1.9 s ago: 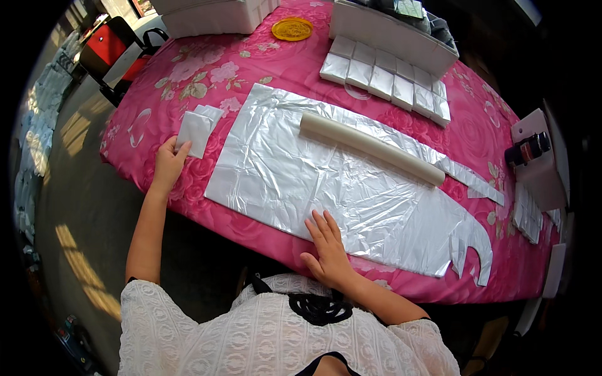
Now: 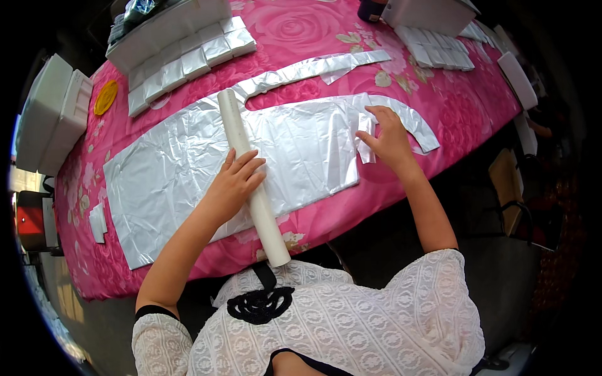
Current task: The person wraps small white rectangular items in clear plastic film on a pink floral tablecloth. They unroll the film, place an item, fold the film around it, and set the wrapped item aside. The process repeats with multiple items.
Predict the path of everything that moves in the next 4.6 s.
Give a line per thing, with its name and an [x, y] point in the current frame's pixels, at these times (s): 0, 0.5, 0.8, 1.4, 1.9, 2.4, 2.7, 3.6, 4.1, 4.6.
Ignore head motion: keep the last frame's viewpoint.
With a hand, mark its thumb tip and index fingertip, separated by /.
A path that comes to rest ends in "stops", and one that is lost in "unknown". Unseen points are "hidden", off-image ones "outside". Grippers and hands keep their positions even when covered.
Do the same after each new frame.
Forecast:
thin translucent plastic apron: [263, 155] [263, 155] [265, 152] [264, 156] [258, 159] [262, 156] [262, 158] [238, 177] [226, 186] [218, 192]
left hand: [243, 186]/[259, 177] [247, 187]/[261, 176] [248, 188]/[261, 177] [251, 190]/[263, 180] [266, 193]/[273, 170] [272, 201]/[271, 172] [272, 201]/[271, 174] [234, 204]/[238, 199] [175, 200]/[180, 194] [195, 218]/[192, 212]
right hand: [359, 135]/[367, 110] [433, 118]/[441, 111] [273, 175]/[270, 147] [402, 114]/[403, 110] [327, 130]/[330, 113] [387, 111]/[391, 107] [392, 108]/[397, 107] [271, 218]/[239, 204] [333, 130]/[330, 111] [249, 201]/[240, 179]

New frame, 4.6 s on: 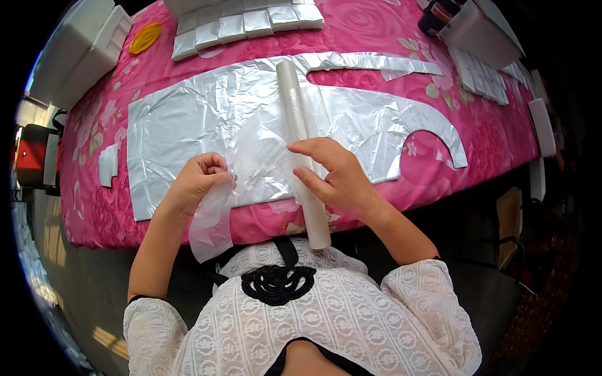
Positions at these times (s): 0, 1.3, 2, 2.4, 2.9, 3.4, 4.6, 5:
thin translucent plastic apron: [258, 155] [271, 152] [261, 144] [260, 138] [254, 136] [255, 135] [236, 137] [237, 140]
left hand: [231, 176]/[228, 169] [172, 155]/[177, 147] [220, 152]/[227, 128] [285, 155]/[286, 122] [289, 155]/[286, 125] [289, 158]/[285, 127] [169, 172]/[170, 149] [176, 184]/[169, 158]
right hand: [302, 170]/[298, 146] [389, 160]/[393, 162] [305, 228]/[321, 226] [308, 233]/[324, 226] [287, 83]/[289, 92] [442, 49]/[429, 46] [311, 88]/[314, 86] [412, 72]/[422, 57]

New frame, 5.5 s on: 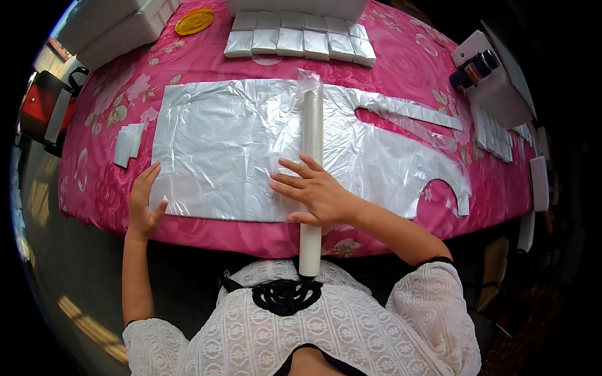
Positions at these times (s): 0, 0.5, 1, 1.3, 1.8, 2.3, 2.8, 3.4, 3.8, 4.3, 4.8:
white plastic tube: [311, 180] [264, 176] [241, 172] [280, 175] [284, 176] [282, 179] [232, 177] [170, 166] [177, 159] [260, 147] [275, 161]
thin translucent plastic apron: [249, 152] [225, 151] [208, 149] [223, 153] [241, 151] [239, 154] [214, 156] [174, 144] [180, 120] [269, 108] [284, 133]
left hand: [172, 203]/[159, 167] [170, 198]/[164, 174] [183, 206]/[175, 181] [219, 194]/[215, 164] [239, 144]/[241, 135] [206, 178]/[205, 169] [177, 216]/[172, 204] [181, 239]/[159, 220] [170, 252]/[212, 230] [244, 255]/[262, 243] [256, 212]/[269, 219]
right hand: [287, 223]/[274, 186] [277, 205]/[263, 171] [238, 206]/[222, 174] [309, 202]/[301, 166] [282, 215]/[271, 180] [282, 215]/[270, 180] [218, 241]/[196, 215] [151, 182]/[142, 153] [154, 141]/[165, 123] [243, 144]/[242, 121] [256, 185]/[260, 167]

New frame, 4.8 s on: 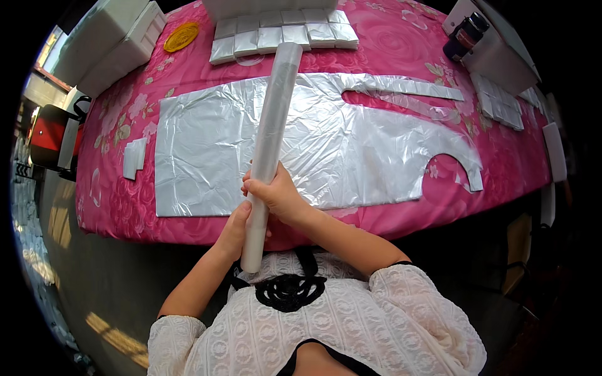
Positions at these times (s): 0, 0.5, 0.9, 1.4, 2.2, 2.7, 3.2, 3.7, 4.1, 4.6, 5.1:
white plastic tube: [267, 154] [269, 202] [264, 211] [276, 222] [285, 170] [395, 108] [299, 149] [294, 95] stops
thin translucent plastic apron: [273, 127] [285, 173] [283, 176] [317, 142] [294, 141] [293, 150] [298, 165] [296, 164] [296, 180] [296, 147] [295, 145]
left hand: [251, 204]/[268, 212] [247, 248]/[259, 256] [248, 260]/[255, 261] [218, 261]/[223, 241] [295, 243]/[296, 196] [296, 244]/[301, 193] [312, 246]/[312, 201] [281, 225]/[300, 211] [285, 207]/[295, 186] [297, 182]/[293, 148] [295, 185]/[293, 150]
right hand: [247, 178]/[253, 162] [319, 104]/[320, 104] [314, 116]/[316, 119] [355, 84]/[355, 87] [307, 123]/[310, 100] [392, 120]/[398, 103] [316, 153]/[305, 134] [314, 128]/[294, 110] [311, 193]/[298, 180] [310, 155]/[312, 164] [309, 163]/[299, 142]

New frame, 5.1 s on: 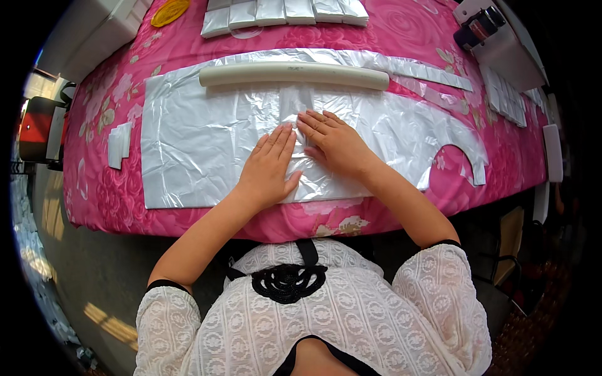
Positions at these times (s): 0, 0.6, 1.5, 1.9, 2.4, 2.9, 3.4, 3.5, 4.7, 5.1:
white plastic tube: [294, 73] [294, 73] [294, 73] [294, 73] [294, 73] [294, 73] [294, 73] [294, 73] [298, 74] [341, 148]
thin translucent plastic apron: [296, 127] [297, 124] [290, 151] [285, 130] [294, 143] [253, 147] [186, 220] [133, 186] [121, 144] [121, 144]
thin translucent plastic apron: [325, 105] [325, 105] [325, 105] [325, 105] [325, 105] [325, 105] [325, 105] [325, 105] [323, 133] [334, 125]
left hand: [295, 170]/[293, 132] [287, 160]/[296, 149] [285, 176]/[278, 152] [284, 149]/[269, 111] [315, 168]/[290, 118] [255, 230]/[261, 218] [186, 226]/[183, 222] [137, 194]/[132, 186] [284, 88]/[300, 65] [332, 146]/[351, 146]
right hand: [311, 147]/[301, 123] [323, 134]/[303, 119] [310, 153]/[309, 152] [308, 139]/[314, 151] [309, 157]/[316, 145] [252, 170]/[247, 135] [226, 238]/[212, 201] [237, 226]/[226, 189] [459, 137]/[461, 132] [446, 143]/[450, 142]

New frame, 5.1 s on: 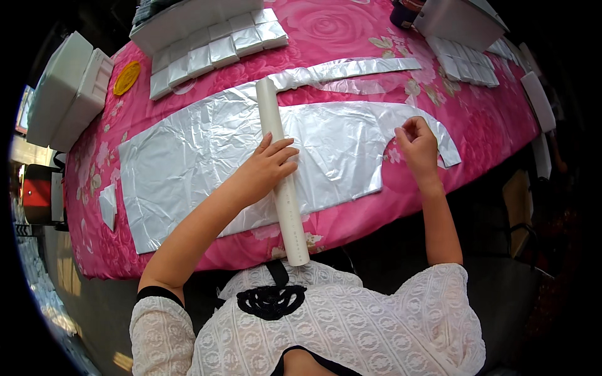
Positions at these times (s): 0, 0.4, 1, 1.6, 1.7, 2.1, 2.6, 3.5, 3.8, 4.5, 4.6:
white plastic tube: [281, 171] [286, 168] [279, 172] [275, 174] [276, 172] [275, 174] [275, 174] [275, 174] [275, 174] [175, 202] [174, 201]
thin translucent plastic apron: [273, 150] [259, 161] [233, 169] [222, 169] [223, 165] [225, 166] [218, 169] [209, 171] [218, 172] [137, 201] [138, 200]
left hand: [274, 171]/[292, 166] [253, 179]/[254, 180] [156, 175]/[159, 161] [264, 176]/[258, 144] [265, 174]/[259, 144] [265, 176]/[256, 145] [257, 167]/[247, 136] [159, 189]/[154, 178] [152, 204]/[141, 188] [140, 242]/[129, 228] [150, 250]/[138, 235]
right hand: [395, 132]/[401, 130] [265, 231]/[259, 205] [295, 255]/[312, 251] [271, 163]/[289, 169] [262, 123]/[274, 135] [315, 55]/[305, 58] [404, 24]/[387, 17] [461, 49]/[440, 55] [313, 167]/[308, 133] [184, 232]/[169, 214] [185, 213]/[170, 195]

